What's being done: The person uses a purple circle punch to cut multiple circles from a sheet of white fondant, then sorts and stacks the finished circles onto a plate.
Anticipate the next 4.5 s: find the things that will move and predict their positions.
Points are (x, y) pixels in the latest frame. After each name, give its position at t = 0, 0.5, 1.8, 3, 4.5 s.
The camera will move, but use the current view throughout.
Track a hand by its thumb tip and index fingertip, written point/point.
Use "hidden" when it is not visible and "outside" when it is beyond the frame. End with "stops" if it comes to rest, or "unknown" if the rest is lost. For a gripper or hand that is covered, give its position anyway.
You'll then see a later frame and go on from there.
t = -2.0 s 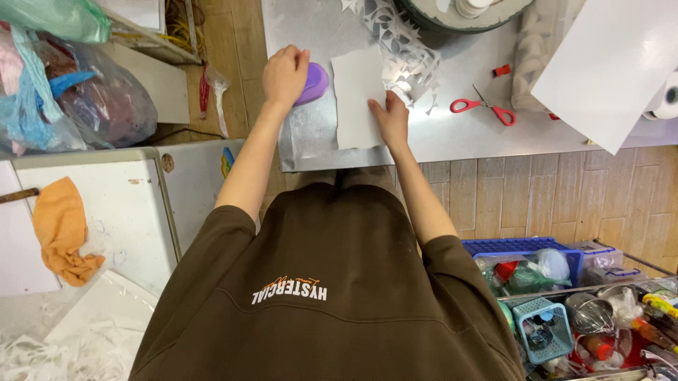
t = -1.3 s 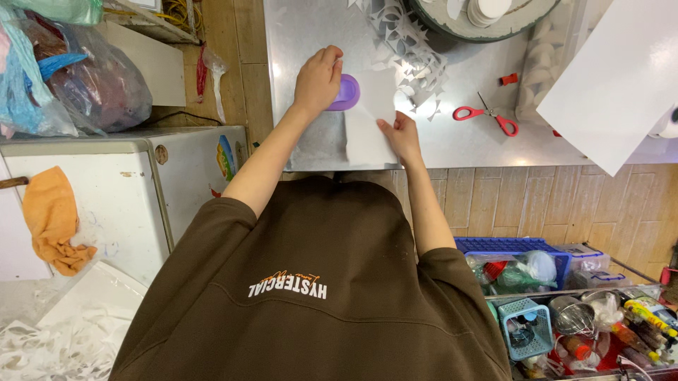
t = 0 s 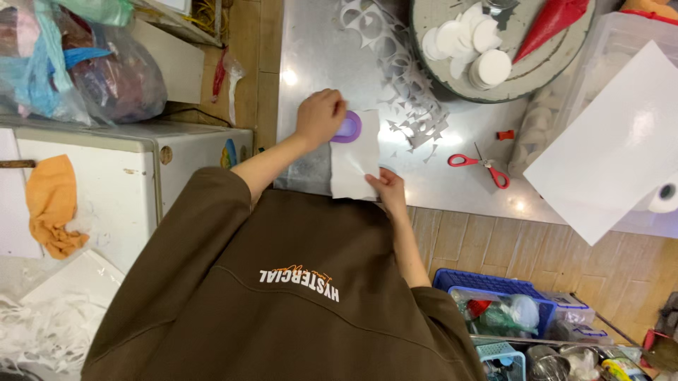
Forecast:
purple circle punch: (343, 127) (343, 139) (343, 139) (340, 135) (353, 136)
white fondant sheet: (356, 155) (378, 153) (360, 137) (354, 138) (361, 108)
left hand: (341, 104)/(338, 106) (340, 110)/(333, 91) (342, 102)/(331, 87) (326, 103)/(323, 84) (345, 104)/(341, 81)
right hand: (368, 176)/(368, 171) (393, 174)/(395, 169) (369, 160)/(371, 156) (365, 160)/(366, 155) (377, 144)/(379, 143)

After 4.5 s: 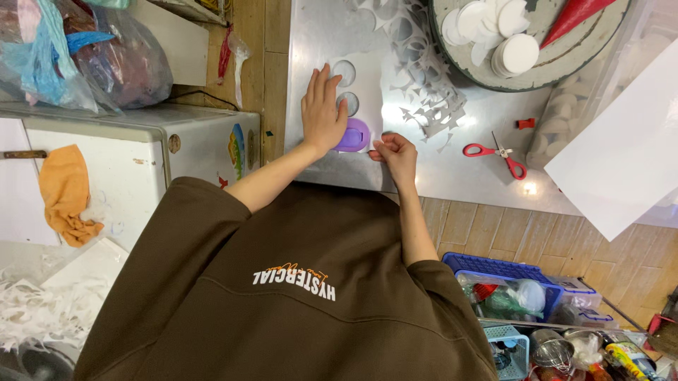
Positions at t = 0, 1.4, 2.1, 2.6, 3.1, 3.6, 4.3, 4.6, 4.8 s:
purple circle punch: (352, 135) (345, 145) (353, 133) (352, 131) (352, 131) (352, 129) (357, 122) stops
white fondant sheet: (360, 104) (400, 149) (387, 142) (362, 149) (359, 151) (362, 152) (389, 129) (369, 122) (366, 126)
left hand: (342, 102)/(338, 78) (388, 148)/(402, 151) (360, 99)/(355, 91) (350, 92)/(350, 94) (352, 99)/(343, 106) (340, 99)/(337, 108) (358, 88)/(356, 80) stops
right hand: (378, 142)/(380, 141) (399, 172)/(409, 157) (394, 154)/(397, 150) (364, 161)/(365, 157) (363, 163)/(363, 159) (366, 163)/(368, 162) (392, 148)/(394, 144) (374, 134)/(373, 131) (367, 135)/(370, 134)

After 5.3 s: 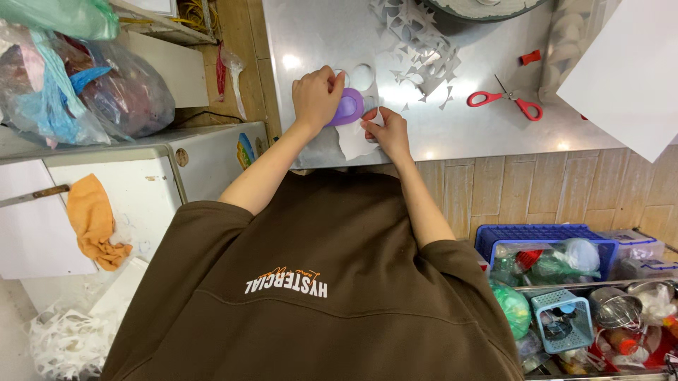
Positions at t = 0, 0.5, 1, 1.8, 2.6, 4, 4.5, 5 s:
white fondant sheet: (358, 113) (360, 117) (361, 114) (420, 93) (380, 96) (361, 86) (362, 90) (364, 84)
left hand: (342, 74)/(333, 87) (335, 80)/(330, 85) (346, 78)/(335, 80) (339, 72)/(337, 66) (338, 73)/(337, 72) (338, 77)/(336, 78) (341, 79)/(332, 89) (338, 85)/(334, 91)
right hand: (363, 122)/(367, 121) (364, 123)/(368, 122) (370, 143)/(372, 139) (433, 121)/(435, 118) (382, 120)/(384, 115) (366, 120)/(368, 116) (360, 124)/(363, 123) (366, 121)/(369, 121)

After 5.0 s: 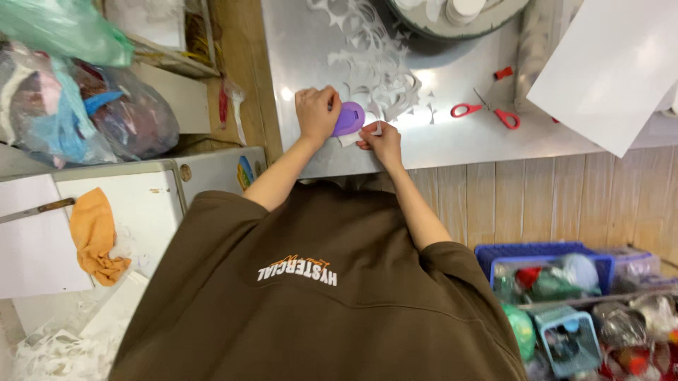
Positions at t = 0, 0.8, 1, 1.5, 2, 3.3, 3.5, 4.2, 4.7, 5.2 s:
purple circle punch: (347, 119) (340, 155) (338, 159) (327, 153) (308, 153) (346, 117) stops
white fondant sheet: (360, 97) (397, 111) (390, 127) (379, 135) (442, 117) stops
stack of white circles: hidden hidden hidden hidden (348, 150) (348, 185) (345, 196) (406, 168) (395, 152) hidden
left hand: (337, 99)/(333, 105) (346, 158)/(338, 142) (339, 177)/(332, 155) (319, 154)/(308, 153) (285, 163)/(301, 154) (325, 187)/(336, 187) (324, 194)/(335, 197) (400, 180)/(395, 174) (395, 156)/(392, 146) (474, 131)/(492, 103)
right hand: (362, 134)/(365, 134) (419, 130)/(422, 121) (434, 143)/(438, 132) (425, 152)/(424, 147) (352, 158)/(351, 141) (349, 189)/(362, 170) (351, 202)/(363, 181) (429, 165)/(434, 165) (507, 109)/(513, 93) (483, 113)/(490, 109)

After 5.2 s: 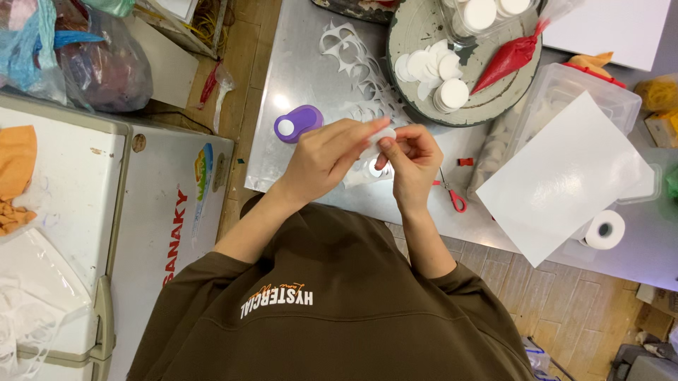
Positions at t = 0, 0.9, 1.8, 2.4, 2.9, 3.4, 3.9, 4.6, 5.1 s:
stack of white circles: hidden hidden (322, 144) (322, 144) (322, 144) (322, 144) (312, 144) (311, 125) (336, 112)
thin stack of white circles: (381, 135) (402, 132) (449, 86) (444, 88) (441, 75) (439, 69) stops
left hand: (364, 144)/(379, 123) (399, 122)/(417, 112) (442, 80)/(456, 64) (435, 68)/(442, 58) (430, 83)/(438, 73) (422, 68)/(433, 52) (287, 140)/(291, 134) (311, 125)/(311, 116) (326, 108)/(322, 100)
right hand: (385, 139)/(391, 138) (414, 131)/(414, 137) (466, 89)/(465, 91) (462, 89)/(461, 90) (454, 77)/(455, 79) (456, 86)/(458, 90) (317, 148)/(319, 125) (320, 136)/(324, 119) (361, 119)/(358, 109)

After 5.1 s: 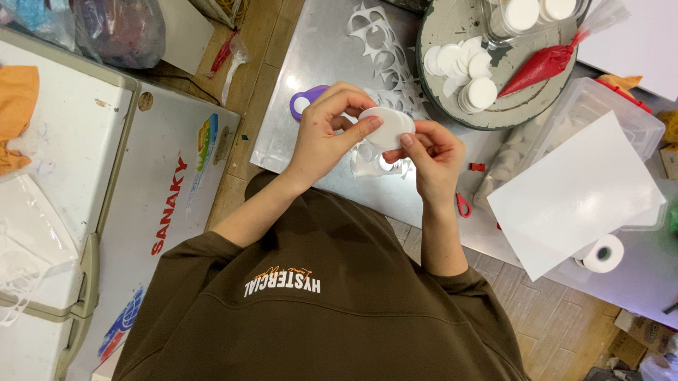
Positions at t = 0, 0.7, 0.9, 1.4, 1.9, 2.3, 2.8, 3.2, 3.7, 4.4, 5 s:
stack of white circles: (387, 128) (396, 129) (397, 129) (373, 142) (335, 162) (335, 162) (335, 162) (335, 162) (335, 162) (335, 162) (327, 166)
thin stack of white circles: hidden hidden hidden (379, 111) (371, 107) (394, 118) (395, 122) (491, 109) (486, 97) (488, 103) (488, 103)
left hand: (377, 122)/(374, 112) (377, 120)/(373, 108) (382, 124)/(379, 108) (372, 104)/(371, 99) (361, 102)/(358, 101) (387, 121)/(391, 92) (397, 132)/(407, 100) (422, 131)/(432, 106) (469, 117)/(484, 101) (405, 105)/(405, 94) (312, 170)/(304, 156)
right hand: (406, 136)/(403, 125) (412, 140)/(413, 128) (409, 141)/(412, 127) (384, 143)/(385, 139) (343, 145)/(355, 128) (405, 132)/(415, 115) (406, 127)/(412, 116) (509, 106)/(509, 98) (501, 91)/(500, 88) (386, 141)/(388, 131) (327, 177)/(335, 152)

